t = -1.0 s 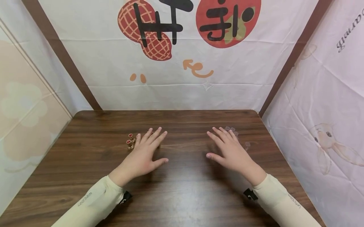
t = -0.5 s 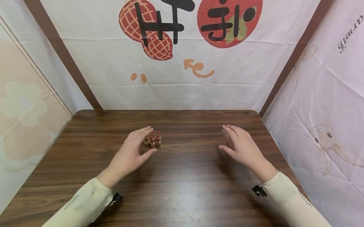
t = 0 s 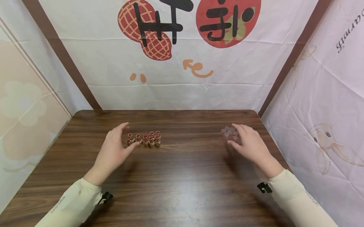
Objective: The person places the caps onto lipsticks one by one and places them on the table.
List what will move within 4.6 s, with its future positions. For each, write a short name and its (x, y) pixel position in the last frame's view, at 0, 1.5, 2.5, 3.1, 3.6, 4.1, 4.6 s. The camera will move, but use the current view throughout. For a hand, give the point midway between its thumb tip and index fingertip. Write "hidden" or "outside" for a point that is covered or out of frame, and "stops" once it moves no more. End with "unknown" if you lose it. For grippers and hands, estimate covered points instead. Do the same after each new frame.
gold lipstick tube: (129, 144) (129, 144) (128, 138) (140, 139) (146, 137) (152, 137) (155, 141)
clear lipstick cap: hidden (245, 146) (242, 136) (229, 133) (219, 135) (211, 136) (204, 138)
left hand: (127, 134) (124, 148) (121, 141) (131, 141) (135, 140) (142, 139) (146, 141)
right hand: (223, 133) (237, 145) (239, 135) (226, 134) (215, 135) (207, 137) (201, 139)

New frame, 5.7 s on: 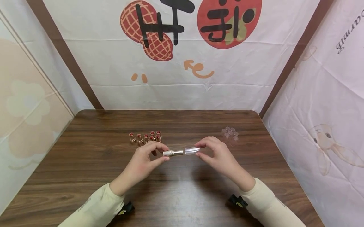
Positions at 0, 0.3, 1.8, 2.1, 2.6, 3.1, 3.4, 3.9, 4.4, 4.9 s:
gold lipstick tube: (173, 153) (172, 154) (175, 157) (174, 157) (175, 159) (175, 159) (173, 158) (171, 156) (170, 148) (173, 138)
clear lipstick cap: (192, 151) (190, 152) (183, 157) (182, 157) (183, 158) (183, 157) (180, 156) (174, 152) (172, 143) (173, 134)
left hand: (161, 155) (161, 156) (162, 160) (162, 161) (163, 162) (163, 163) (163, 162) (163, 161) (156, 153) (129, 135)
right hand: (188, 151) (186, 153) (178, 157) (177, 158) (177, 159) (178, 157) (176, 154) (167, 147) (163, 139) (165, 130)

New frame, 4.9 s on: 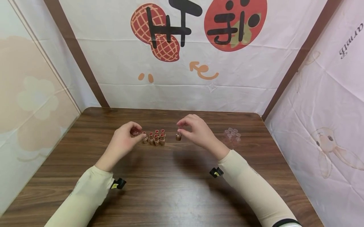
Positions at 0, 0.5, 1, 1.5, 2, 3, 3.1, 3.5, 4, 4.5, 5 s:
gold lipstick tube: (137, 134) (137, 134) (137, 135) (137, 135) (137, 135) (134, 126) (135, 126) (144, 128) (152, 131) (157, 134) (159, 135)
left hand: (136, 132) (127, 131) (129, 134) (130, 135) (132, 138) (127, 128) (128, 129) (136, 131) (143, 135) (147, 137) (150, 137)
right hand: (171, 128) (170, 128) (167, 129) (167, 129) (167, 129) (183, 125) (186, 126) (196, 132) (210, 134) (225, 124) (234, 131)

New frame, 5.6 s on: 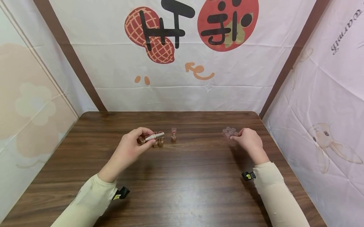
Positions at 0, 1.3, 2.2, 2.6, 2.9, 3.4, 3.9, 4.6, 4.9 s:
gold lipstick tube: (155, 136) (154, 135) (165, 141) (171, 140) (174, 139) (177, 140) (179, 140) stops
clear lipstick cap: (234, 137) (228, 133) (213, 129) (203, 134) (199, 136) (195, 138) (191, 138) (188, 139) (188, 139)
left hand: (147, 139) (145, 136) (154, 144) (159, 144) (162, 142) (165, 144) (167, 143) stops
right hand: (227, 138) (223, 129) (211, 129) (201, 134) (197, 135) (193, 136) (189, 138) (186, 140) (185, 140)

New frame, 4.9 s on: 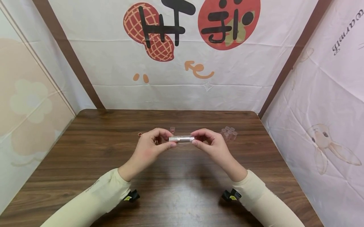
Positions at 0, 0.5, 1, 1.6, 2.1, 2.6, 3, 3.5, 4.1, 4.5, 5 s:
clear lipstick cap: (187, 139) (185, 136) (180, 140) (182, 132) stops
left hand: (167, 142) (167, 141) (169, 149) (162, 145) (157, 145) (155, 145) (149, 137) (131, 127) (132, 136) (135, 140) (136, 141)
right hand: (184, 139) (182, 136) (174, 137) (175, 128) (174, 127) (174, 128) (174, 128) (177, 123) (195, 123) (214, 124) (226, 128)

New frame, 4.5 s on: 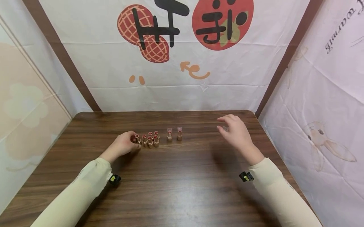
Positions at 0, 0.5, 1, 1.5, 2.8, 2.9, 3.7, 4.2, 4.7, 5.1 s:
gold lipstick tube: (138, 140) (138, 139) (137, 137) (134, 134) (143, 128) (143, 128) (153, 131) (159, 133) (164, 134) (167, 135)
clear lipstick cap: (231, 133) (231, 133) (231, 133) (232, 133) (217, 124) (214, 124) (198, 128) (191, 130) (185, 131) (183, 133)
left hand: (132, 142) (132, 143) (132, 139) (129, 135) (133, 130) (133, 130) (142, 133) (149, 134) (153, 135) (156, 136)
right hand: (210, 124) (222, 128) (225, 130) (225, 133) (214, 123) (211, 123) (196, 127) (189, 129) (183, 130) (180, 133)

